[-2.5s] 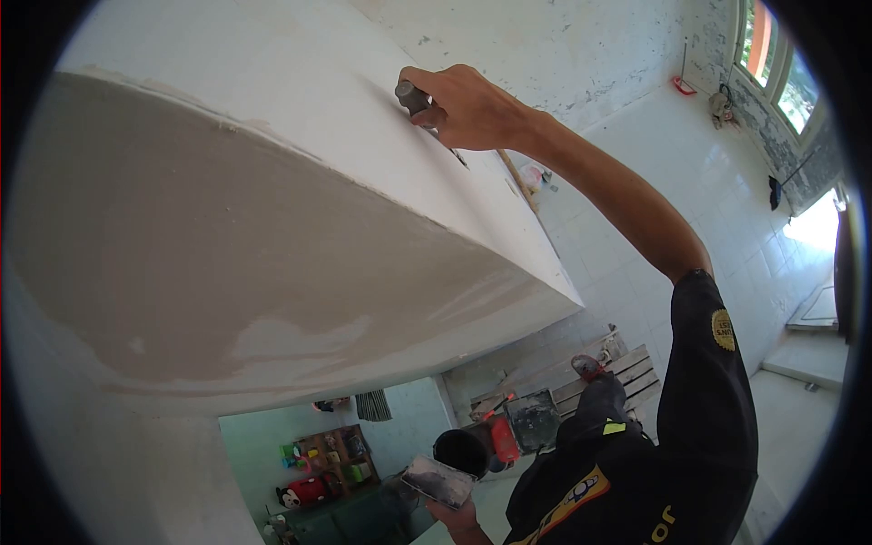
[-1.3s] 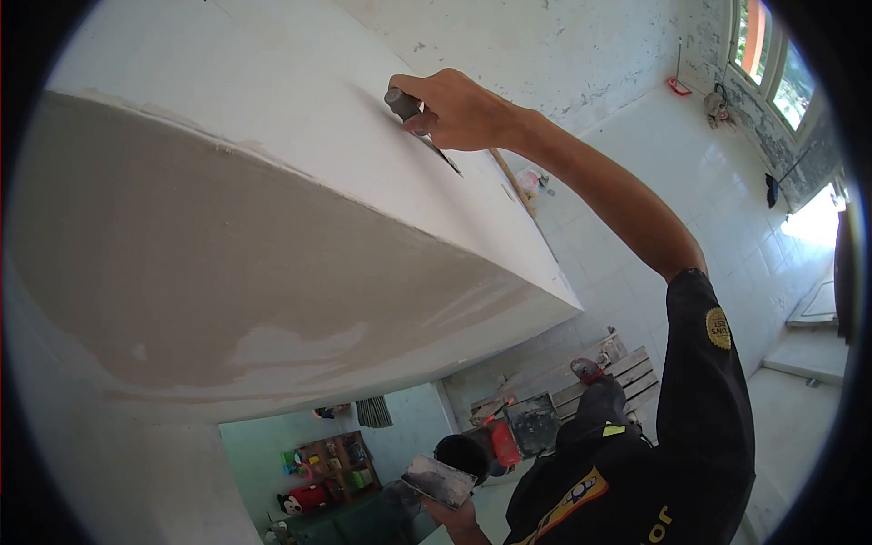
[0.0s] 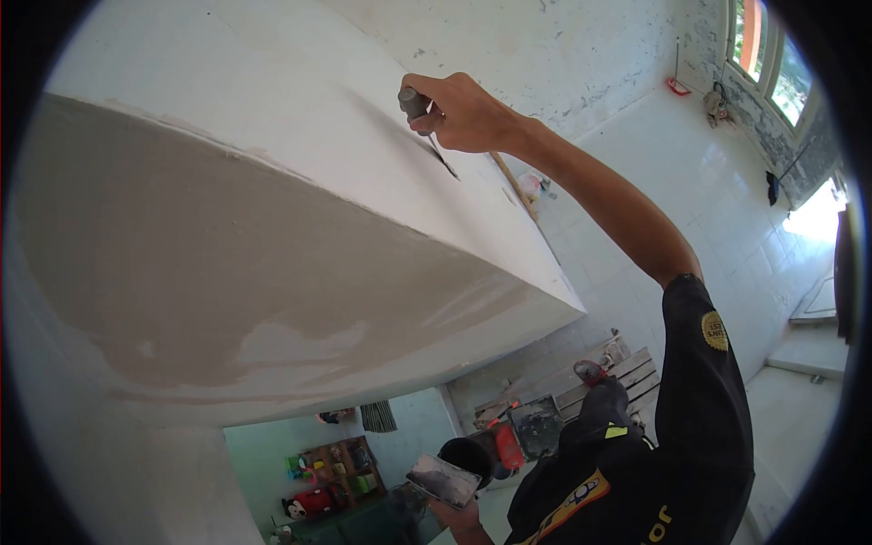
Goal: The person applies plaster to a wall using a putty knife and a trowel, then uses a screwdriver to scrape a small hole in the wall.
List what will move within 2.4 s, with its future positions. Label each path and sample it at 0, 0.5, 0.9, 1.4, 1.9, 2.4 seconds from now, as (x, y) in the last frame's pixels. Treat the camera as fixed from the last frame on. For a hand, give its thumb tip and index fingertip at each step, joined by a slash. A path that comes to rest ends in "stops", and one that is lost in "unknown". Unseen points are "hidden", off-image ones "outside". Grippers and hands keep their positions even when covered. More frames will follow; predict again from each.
wide plaster-covered putty knife: (444, 481) (442, 482) (444, 478) (458, 456) (483, 436) (483, 438)
left hand: (463, 483)/(435, 480) (465, 483)/(438, 480) (468, 477)/(445, 471) (475, 461)/(458, 450) (513, 444)/(493, 433) (516, 450)/(490, 433)
right hand: (425, 122)/(416, 106) (418, 130)/(403, 113) (421, 129)/(405, 114) (417, 134)/(404, 119) (419, 132)/(400, 119) (415, 136)/(396, 118)

